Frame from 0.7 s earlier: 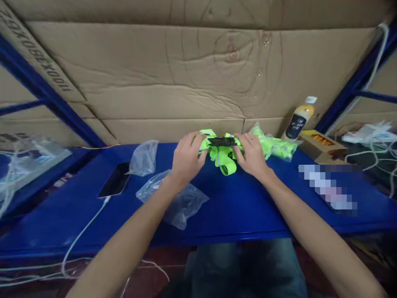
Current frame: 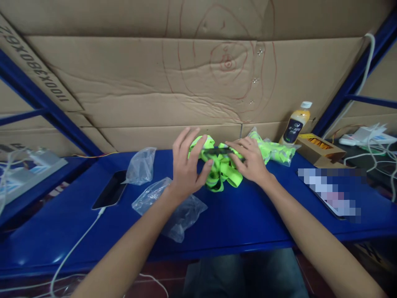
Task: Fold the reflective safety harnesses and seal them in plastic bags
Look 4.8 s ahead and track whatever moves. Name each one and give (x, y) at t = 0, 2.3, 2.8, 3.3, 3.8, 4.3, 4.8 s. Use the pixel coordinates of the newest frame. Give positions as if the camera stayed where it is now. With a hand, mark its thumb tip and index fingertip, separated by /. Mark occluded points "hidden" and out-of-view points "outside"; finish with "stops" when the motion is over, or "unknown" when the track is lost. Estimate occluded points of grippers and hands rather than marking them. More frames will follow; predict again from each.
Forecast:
neon green reflective harness: (220, 166) (213, 174) (223, 141) (213, 172) (218, 172) (221, 172) (222, 176)
left hand: (215, 162)/(212, 137) (92, 122)/(93, 137) unknown
right hand: (228, 153)/(224, 147) (308, 116)/(305, 125) (360, 117)/(353, 134) (280, 117)/(281, 121) (228, 154)/(219, 147) (232, 151)/(223, 145) (225, 163)/(218, 155)

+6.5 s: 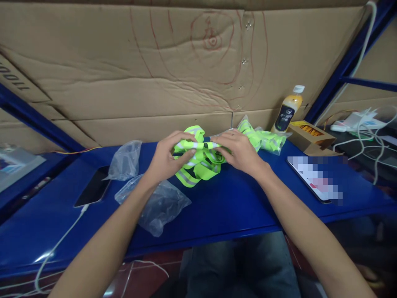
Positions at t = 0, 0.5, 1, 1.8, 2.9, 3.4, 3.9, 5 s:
neon green reflective harness: (200, 159) (198, 154) (202, 153) (203, 153) (198, 152) (205, 153) (192, 155) (202, 155)
left hand: (198, 151)/(198, 143) (196, 146)/(191, 138) (200, 149)/(199, 137) (202, 163)/(206, 148) (200, 156)/(196, 141) (207, 160)/(202, 142) (191, 139)/(196, 141) (204, 161)/(197, 148)
right hand: (214, 147)/(209, 147) (211, 150)/(203, 144) (216, 146)/(213, 143) (216, 157)/(207, 138) (209, 158)/(209, 146) (215, 157)/(206, 147) (209, 156)/(194, 157) (197, 158)/(203, 141)

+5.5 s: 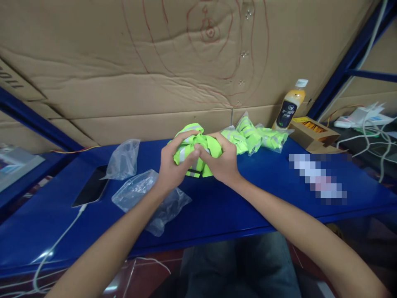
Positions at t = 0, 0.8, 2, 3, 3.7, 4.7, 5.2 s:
neon green reflective harness: (198, 155) (196, 155) (213, 143) (226, 133) (214, 153) (211, 158) (215, 153)
clear plastic zip bag: (151, 201) (151, 201) (151, 201) (187, 163) (175, 160) (175, 165) (168, 160)
left hand: (201, 150)/(199, 137) (193, 140)/(188, 152) (166, 144)/(153, 152) (204, 171)/(196, 147) (201, 170)/(199, 140) (202, 174)/(202, 145) (206, 167)/(204, 143)
right hand: (191, 146)/(202, 144) (196, 140)/(192, 143) (205, 145)/(210, 131) (220, 134)/(226, 122) (209, 161)/(207, 146) (197, 157)/(203, 150) (202, 141)/(207, 146)

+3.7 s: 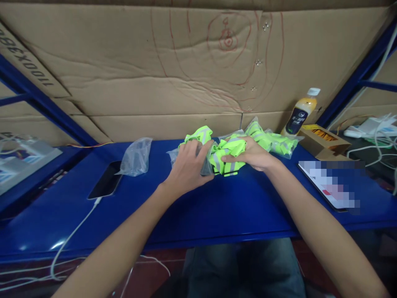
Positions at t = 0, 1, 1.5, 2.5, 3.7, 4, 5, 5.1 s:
neon green reflective harness: (227, 156) (224, 161) (227, 156) (213, 162) (214, 168) stops
clear plastic zip bag: (189, 161) (189, 165) (186, 160) (199, 162) (177, 161) (177, 165) (171, 163) (171, 162)
left hand: (211, 171)/(211, 142) (212, 175)/(215, 148) (217, 168)/(218, 145) (212, 181)/(205, 149) (207, 180)/(213, 146) (216, 174)/(218, 143) (207, 170)/(212, 150) (206, 172)/(212, 149)
right hand: (223, 163)/(220, 148) (212, 158)/(216, 153) (216, 143)/(219, 149) (205, 159)/(211, 157) (204, 168)/(210, 165) (203, 163)/(210, 163) (203, 171)/(213, 156) (205, 167)/(215, 157)

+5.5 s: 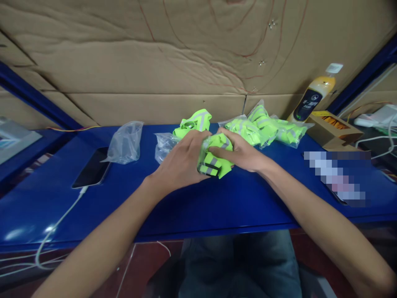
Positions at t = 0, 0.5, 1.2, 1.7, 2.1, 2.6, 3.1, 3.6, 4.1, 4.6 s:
neon green reflective harness: (216, 156) (215, 154) (213, 151) (209, 150) (214, 155) (212, 148) stops
clear plastic zip bag: (169, 147) (165, 151) (166, 156) (164, 153) (165, 156) (189, 152) (194, 156) (165, 140) (190, 156) (163, 146)
left hand: (213, 167)/(215, 135) (215, 163)/(218, 129) (213, 165)/(210, 126) (209, 167)/(207, 123) (216, 168)/(210, 116) (210, 169)/(205, 140) (218, 181)/(211, 139) (207, 165)/(208, 123) (212, 170)/(212, 136) (211, 167)/(214, 129)
right hand: (207, 150)/(214, 144) (199, 151)/(217, 145) (204, 140)/(209, 137) (198, 162)/(205, 142) (204, 165)/(207, 151) (206, 160)/(209, 142) (207, 167)/(208, 152) (203, 155)/(205, 143) (209, 160)/(213, 151) (204, 159)/(206, 149)

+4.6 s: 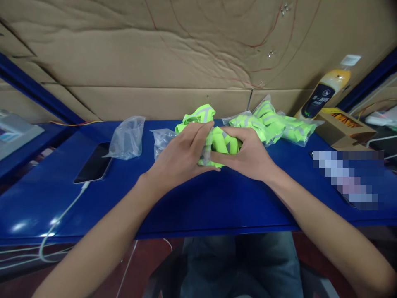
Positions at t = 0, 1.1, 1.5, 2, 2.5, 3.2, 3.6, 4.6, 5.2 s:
neon green reflective harness: (218, 147) (209, 148) (209, 150) (209, 146) (216, 153) (210, 142) (212, 152) (210, 140) (208, 144)
clear plastic zip bag: (166, 142) (157, 134) (164, 137) (161, 138) (170, 147) (166, 142) (167, 145) (197, 140) (199, 145)
left hand: (215, 165)/(220, 125) (202, 161)/(206, 127) (206, 158)/(210, 134) (208, 153)/(205, 126) (212, 160)/(215, 136) (211, 154)/(207, 125) (210, 159)/(213, 133) (216, 166)/(209, 109) (212, 158)/(207, 132)
right hand: (208, 156)/(211, 146) (210, 157)/(199, 131) (206, 154)/(199, 141) (214, 143)/(208, 129) (212, 146)/(218, 147) (216, 143)/(217, 132) (211, 151)/(220, 152) (207, 151)/(216, 135) (206, 146)/(217, 142)

